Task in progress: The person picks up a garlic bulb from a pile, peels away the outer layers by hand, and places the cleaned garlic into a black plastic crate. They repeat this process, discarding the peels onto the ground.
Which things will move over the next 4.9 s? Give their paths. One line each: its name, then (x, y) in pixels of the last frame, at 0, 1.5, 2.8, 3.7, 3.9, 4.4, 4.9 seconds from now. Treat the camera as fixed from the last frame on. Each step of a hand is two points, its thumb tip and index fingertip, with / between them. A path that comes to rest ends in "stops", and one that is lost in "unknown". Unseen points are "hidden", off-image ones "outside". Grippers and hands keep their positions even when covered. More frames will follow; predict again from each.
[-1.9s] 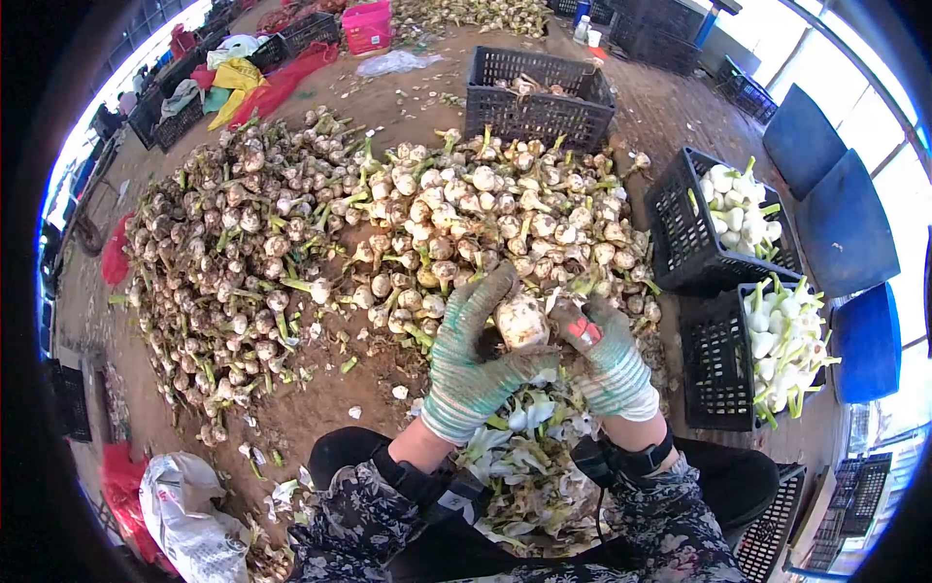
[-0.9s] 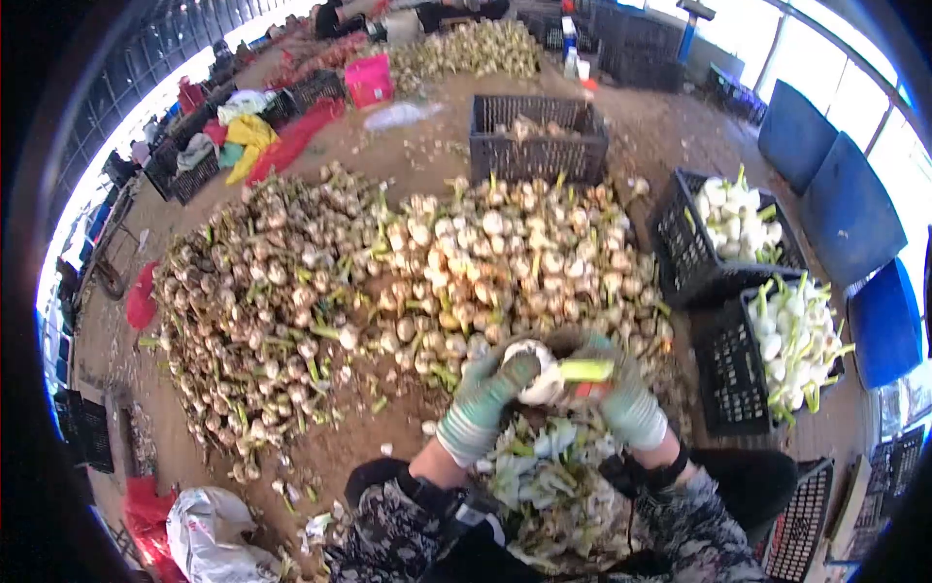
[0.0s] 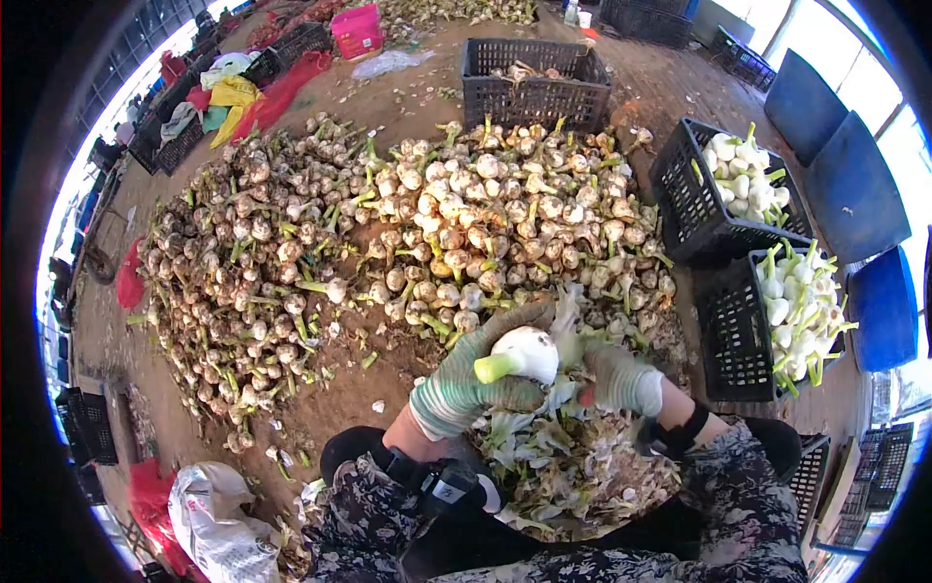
garlic bulb with green stalk: (523, 357) (541, 340) (543, 341) (518, 348) (504, 360) (504, 366) (487, 348)
small red-handled knife: (585, 394) (593, 362) (611, 342) (600, 328) (580, 361) (582, 363) (563, 387)
left hand: (541, 408)/(543, 316) (547, 374)/(544, 295) (534, 369)/(547, 296) (517, 315)/(519, 289) (485, 297)/(516, 285) (478, 316)/(490, 267) (464, 292)/(496, 279)
right hand: (581, 400)/(576, 352) (581, 357)/(585, 319) (589, 347)/(584, 328) (581, 332)/(581, 311) (574, 381)/(575, 362) (572, 360)/(567, 337) (547, 400)/(538, 343)

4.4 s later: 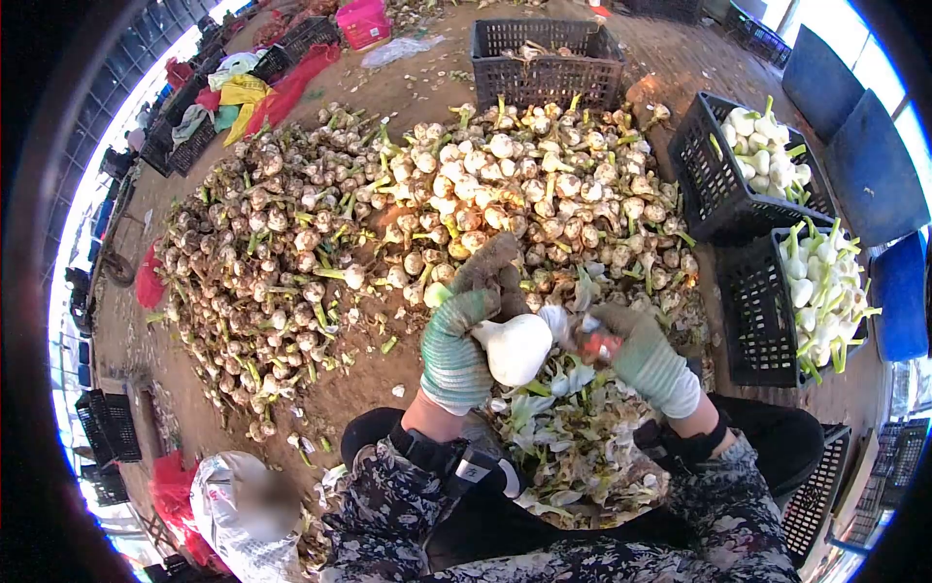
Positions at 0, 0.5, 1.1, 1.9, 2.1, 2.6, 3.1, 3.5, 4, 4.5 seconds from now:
garlic bulb with green stalk: (514, 347) (498, 329) (707, 184) hidden hidden hidden hidden hidden hidden hidden
garlic bulb with green stalk: hidden hidden hidden (545, 207) (532, 246) (504, 256) (511, 265) (514, 273) (522, 267) (543, 276)
small red-handled knife: (599, 344) (576, 369) (741, 204) (535, 248) (544, 252) (588, 270) (584, 268) (574, 273) (564, 287) (591, 293)
left hand: (485, 295)/(498, 244) (473, 271)/(507, 257) (515, 241)/(519, 241) (431, 250)/(436, 247) (462, 258)/(469, 258) (505, 269)/(482, 234) (516, 292)/(475, 232) (519, 298)/(481, 236) (489, 259)/(497, 236) (552, 285)/(512, 243)
right hand: (588, 341)/(582, 316) (560, 382)/(548, 323) (743, 192)/(707, 176) (537, 245)/(553, 225) (566, 247)/(539, 247) (550, 272)/(561, 240) (537, 270)/(541, 244) (538, 273)/(546, 251) (545, 290)/(552, 262) (593, 277)/(581, 272)

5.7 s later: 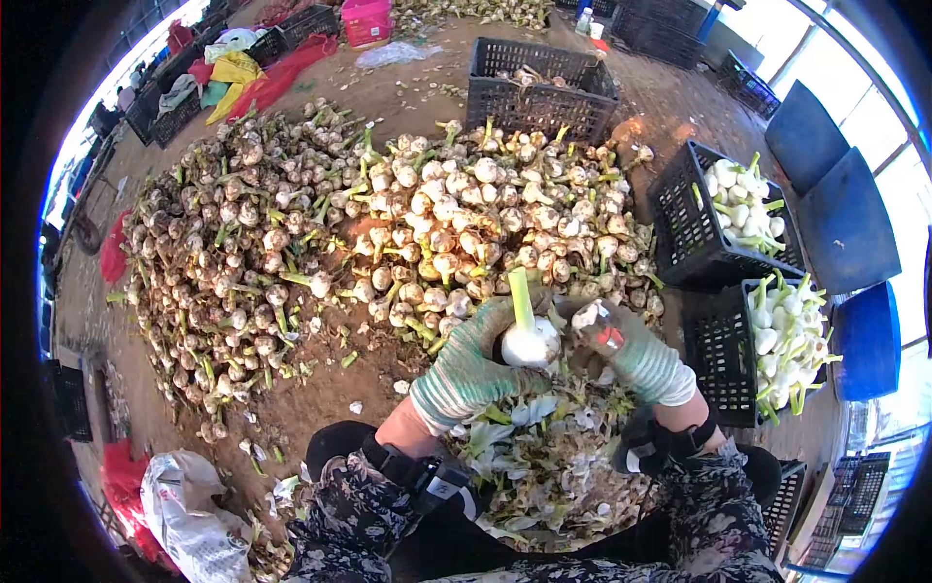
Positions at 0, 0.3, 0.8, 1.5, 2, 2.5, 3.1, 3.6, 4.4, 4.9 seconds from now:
garlic bulb with green stalk: (529, 340) (523, 334) (525, 333) (523, 338) (496, 336) (491, 326) (460, 339) (466, 343) (563, 367) hidden
small red-handled knife: (604, 334) (601, 325) (587, 354) (571, 354) (539, 382) (595, 318) (562, 340) (525, 367) (559, 385) (489, 365)
left hand: (549, 389)/(544, 298) (546, 382)/(535, 302) (545, 375)/(527, 301) (544, 382)/(529, 304) (506, 312)/(510, 300) (481, 300)/(479, 273) (421, 277)/(438, 264) (432, 285)/(437, 258) (534, 326)/(525, 289) (482, 289)/(500, 283)
right hand: (574, 337)/(564, 324) (573, 335)/(565, 311) (565, 355)/(567, 309) (561, 344)/(567, 313) (527, 376)/(529, 338) (580, 317)/(582, 289) (557, 337)/(561, 326) (505, 374)/(517, 322) (562, 370)/(564, 338) (828, 280)/(820, 272)

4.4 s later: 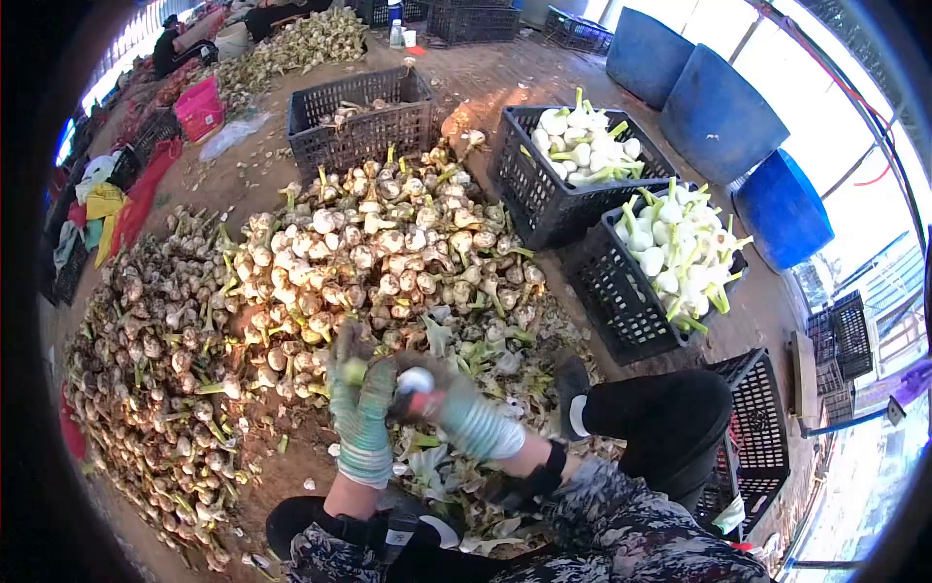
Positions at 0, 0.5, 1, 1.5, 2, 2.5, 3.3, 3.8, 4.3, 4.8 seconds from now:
garlic bulb with green stalk: hidden hidden (339, 358) (323, 366) (284, 363) (323, 362) (321, 358) (324, 358) (298, 374) (359, 397)
small red-handled knife: (421, 399) (376, 402) (352, 403) (347, 381) (383, 388) (380, 356) (380, 364) (377, 370) (419, 317) (402, 370)
left hand: (348, 360)/(344, 328) (305, 345)/(322, 331) (240, 368)/(246, 359) (275, 355)/(277, 351) (259, 350)/(289, 351) (325, 392)/(292, 335) (316, 376)/(303, 336) (324, 374)/(306, 335) (264, 377)/(297, 342) (377, 408)/(354, 362)
right hand: (412, 386)/(410, 354) (684, 175)/(675, 171) (352, 399)/(346, 370) (325, 387)/(328, 331) (368, 383)/(367, 354) (355, 373)/(352, 337) (359, 351)/(357, 336) (359, 365)/(357, 339) (400, 321)/(358, 330) (418, 376)/(386, 376)

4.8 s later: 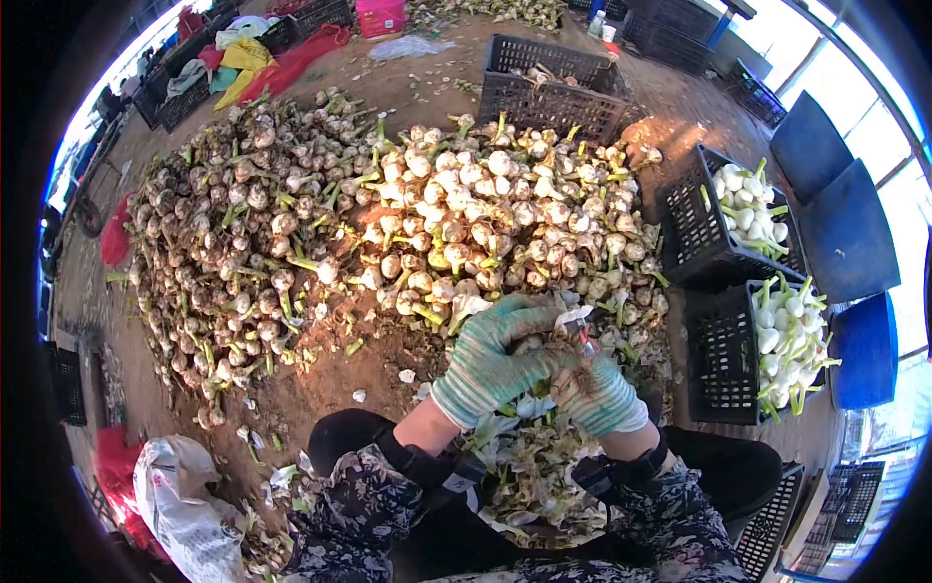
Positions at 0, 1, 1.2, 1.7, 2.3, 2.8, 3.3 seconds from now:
garlic bulb with green stalk: (536, 344) (493, 349) (471, 320) (558, 341) (552, 335) (554, 335) (553, 348)
small red-handled knife: (582, 337) (601, 391) (610, 393) (610, 354) (591, 367) (589, 369) (607, 373)
left hand: (564, 363)/(560, 310) (498, 308)/(505, 313) (436, 277)/(466, 285) (566, 372)/(546, 298) (562, 362)/(545, 304) (552, 343)/(542, 313) (575, 366)/(559, 319)
right hand: (599, 349)/(559, 335) (574, 366)/(574, 341) (612, 378)/(624, 350) (589, 341)/(582, 323) (577, 362)/(577, 338) (569, 364)/(582, 334) (594, 362)/(594, 338)

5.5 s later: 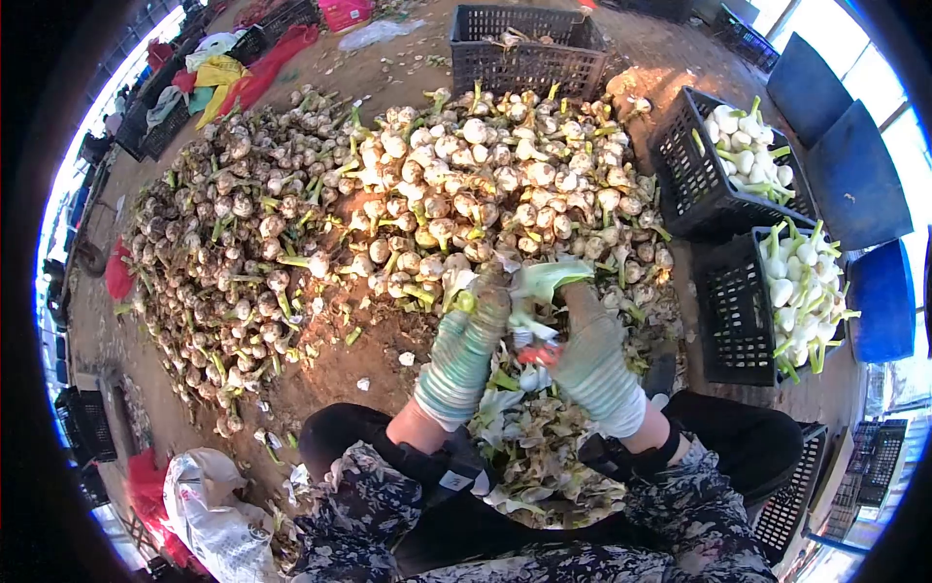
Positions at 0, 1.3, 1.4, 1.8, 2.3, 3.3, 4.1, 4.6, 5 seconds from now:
garlic bulb with green stalk: (497, 315) (461, 334) (443, 332) (472, 335) (486, 327) (460, 278) (744, 239) hidden hidden
small red-handled knife: (537, 353) (540, 337) (545, 349) (572, 318) (559, 335) (520, 404) (760, 247) (667, 213) (529, 277)
left hand: (515, 310)/(515, 266) (417, 271)/(439, 271) (407, 270)/(434, 271) (421, 267)/(460, 266) (442, 256)/(487, 255) (434, 225)/(452, 228) (489, 215)/(497, 225) (468, 207)/(471, 217) (420, 220)/(429, 225)
right hand: (539, 321)/(545, 278) (528, 342)/(532, 315) (550, 353)/(549, 337) (537, 327)/(537, 287) (546, 323)/(524, 291) (527, 391)/(515, 379) (761, 243)/(749, 230) (679, 230)/(676, 211) (533, 275)/(546, 253)

